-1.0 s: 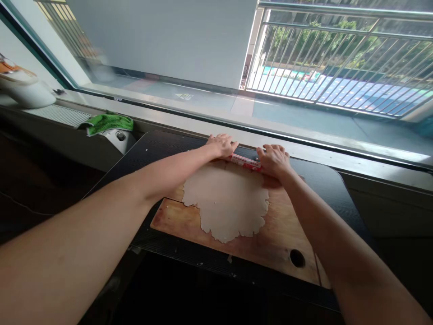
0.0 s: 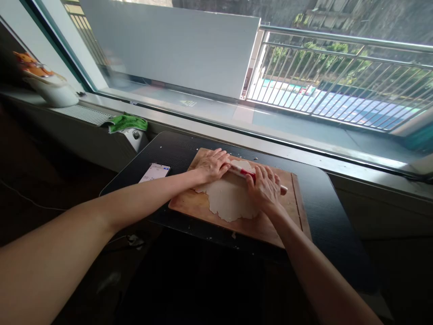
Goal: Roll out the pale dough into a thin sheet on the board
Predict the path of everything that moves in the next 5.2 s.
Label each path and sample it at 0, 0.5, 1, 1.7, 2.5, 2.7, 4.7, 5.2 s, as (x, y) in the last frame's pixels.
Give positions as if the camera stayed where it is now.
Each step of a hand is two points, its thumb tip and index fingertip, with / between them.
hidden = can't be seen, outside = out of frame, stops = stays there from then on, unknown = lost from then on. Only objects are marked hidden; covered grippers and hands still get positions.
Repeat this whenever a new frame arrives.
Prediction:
wooden rolling pin with red label: (245, 174) (240, 190) (243, 185) (248, 186) (261, 172) (266, 167) hidden (268, 189)
pale dough sheet: (230, 192) (235, 190) (234, 192) (233, 190) (232, 185) (233, 185) (239, 188) (236, 189)
left hand: (229, 164)/(230, 156) (224, 176)/(227, 171) (237, 163)/(235, 154) (233, 147)/(235, 139) (209, 160)/(201, 157) (215, 161)/(205, 157) (248, 187)/(248, 172) (244, 196)/(243, 180)
right hand: (249, 173)/(253, 167) (254, 186)/(253, 176) (254, 168)/(256, 162) (262, 166)/(262, 164) unknown

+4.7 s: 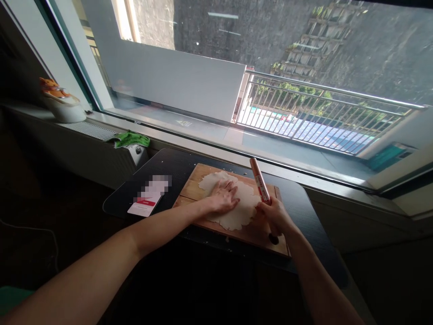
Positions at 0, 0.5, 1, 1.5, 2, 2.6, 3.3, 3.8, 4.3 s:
wooden rolling pin with red label: hidden (256, 199) (256, 194) (257, 192) (256, 202) (251, 207) (241, 199) (242, 202) (238, 203)
pale dough sheet: (231, 200) (228, 200) (226, 199) (226, 197) (224, 199) (220, 200) (220, 206) (222, 206) (218, 207)
left hand: (239, 198)/(239, 185) (235, 206)/(235, 192) (234, 236)/(238, 208) (244, 215)/(248, 205) (207, 212)/(208, 215) (235, 213)/(240, 209) (237, 187)/(235, 180) (236, 190)/(234, 186) (230, 191)/(231, 180)

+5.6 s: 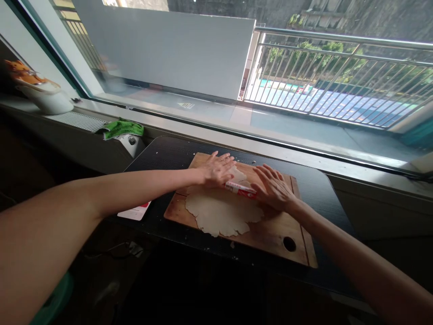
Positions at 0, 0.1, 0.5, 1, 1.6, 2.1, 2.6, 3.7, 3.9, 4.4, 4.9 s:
wooden rolling pin with red label: (241, 190) (243, 187) (242, 187) (242, 185) (243, 186) (242, 183) (241, 184) (242, 191) (242, 180) stops
left hand: (231, 177)/(236, 164) (232, 169)/(235, 158) (229, 172)/(232, 160) (229, 167)/(232, 157) (226, 169)/(230, 161) (228, 164)/(228, 154) (226, 164)/(226, 155) (224, 173)/(227, 163) (227, 157)/(227, 147) (225, 156)/(224, 147) (221, 156)/(220, 149)
right hand: (252, 184)/(251, 169) (256, 173)/(256, 161) (254, 175)/(254, 163) (259, 170)/(261, 159) (265, 180)/(264, 173) (265, 176)/(265, 167) (264, 177)/(263, 168) (258, 191)/(255, 178) (261, 171)/(259, 161) stops

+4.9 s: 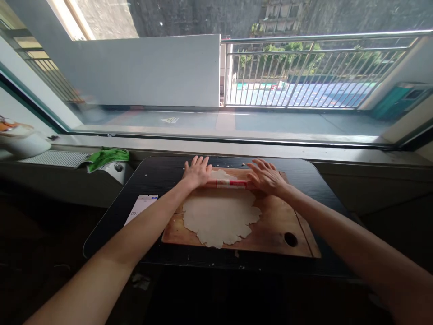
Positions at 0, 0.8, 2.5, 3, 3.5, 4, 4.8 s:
wooden rolling pin with red label: (232, 183) (231, 178) (247, 152) (249, 183) (260, 194) (255, 197) (246, 202)
pale dough sheet: (221, 209) (221, 206) (229, 201) (214, 206) (215, 205) (211, 211) (215, 209)
left hand: (209, 165)/(207, 158) (198, 154)/(197, 151) (214, 183)/(206, 184) (195, 185)/(195, 180) (214, 187)/(213, 177) (205, 206)/(206, 197) (195, 202)/(196, 203)
right hand: (247, 173)/(246, 164) (247, 174)/(248, 165) (243, 173)/(245, 166) (246, 199)/(248, 196) (273, 203)/(275, 202) unknown

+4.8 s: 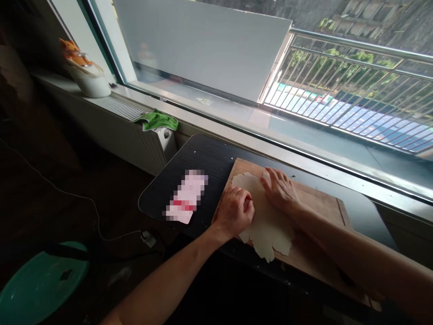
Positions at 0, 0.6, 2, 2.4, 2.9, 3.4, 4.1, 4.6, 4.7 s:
wooden rolling pin with red label: (298, 220) (295, 221) (296, 204) (296, 204) (291, 215) (295, 202) (295, 203) (289, 217) (292, 201)
left hand: (248, 201)/(251, 203) (246, 197)/(247, 191) (244, 194)/(246, 191) stops
right hand: (264, 177)/(266, 167) (257, 179)/(257, 167) (248, 180)/(245, 165) (248, 178)/(245, 163) (247, 178)/(243, 165) (250, 173)/(247, 161) (249, 172)/(248, 158) (244, 178)/(239, 163) (244, 175)/(241, 160)

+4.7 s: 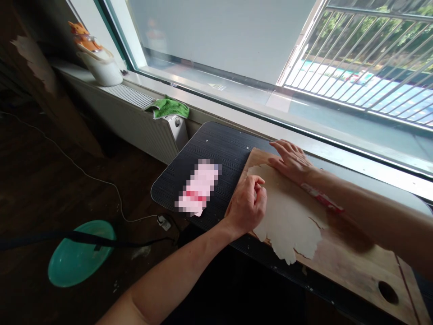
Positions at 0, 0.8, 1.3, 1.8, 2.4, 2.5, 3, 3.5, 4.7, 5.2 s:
wooden rolling pin with red label: (322, 199) (321, 207) (326, 201) (351, 237) (346, 234) (335, 218) (289, 179) (288, 183) (289, 171) (288, 168)
pale dough sheet: (282, 211) (284, 214) (283, 212) (283, 208) (280, 208) (279, 209) (272, 208) (273, 210) (271, 206) (267, 204)
left hand: (262, 188)/(265, 184) (262, 188)/(264, 184) (262, 194)/(261, 181) (275, 199)/(264, 174) (323, 196)/(307, 195) (307, 185)/(289, 187) (268, 153)/(265, 144) (272, 164)/(272, 150) (278, 151)/(270, 141) (277, 152)/(268, 143)
right hand: (263, 166)/(260, 149) (264, 159)/(260, 146) (267, 163)/(264, 147) (294, 184)/(292, 171) (332, 213)/(330, 223) (325, 199)/(321, 209) (313, 175)/(308, 166) (311, 180)/(305, 168) (317, 163)/(312, 160) (309, 168)/(310, 160)

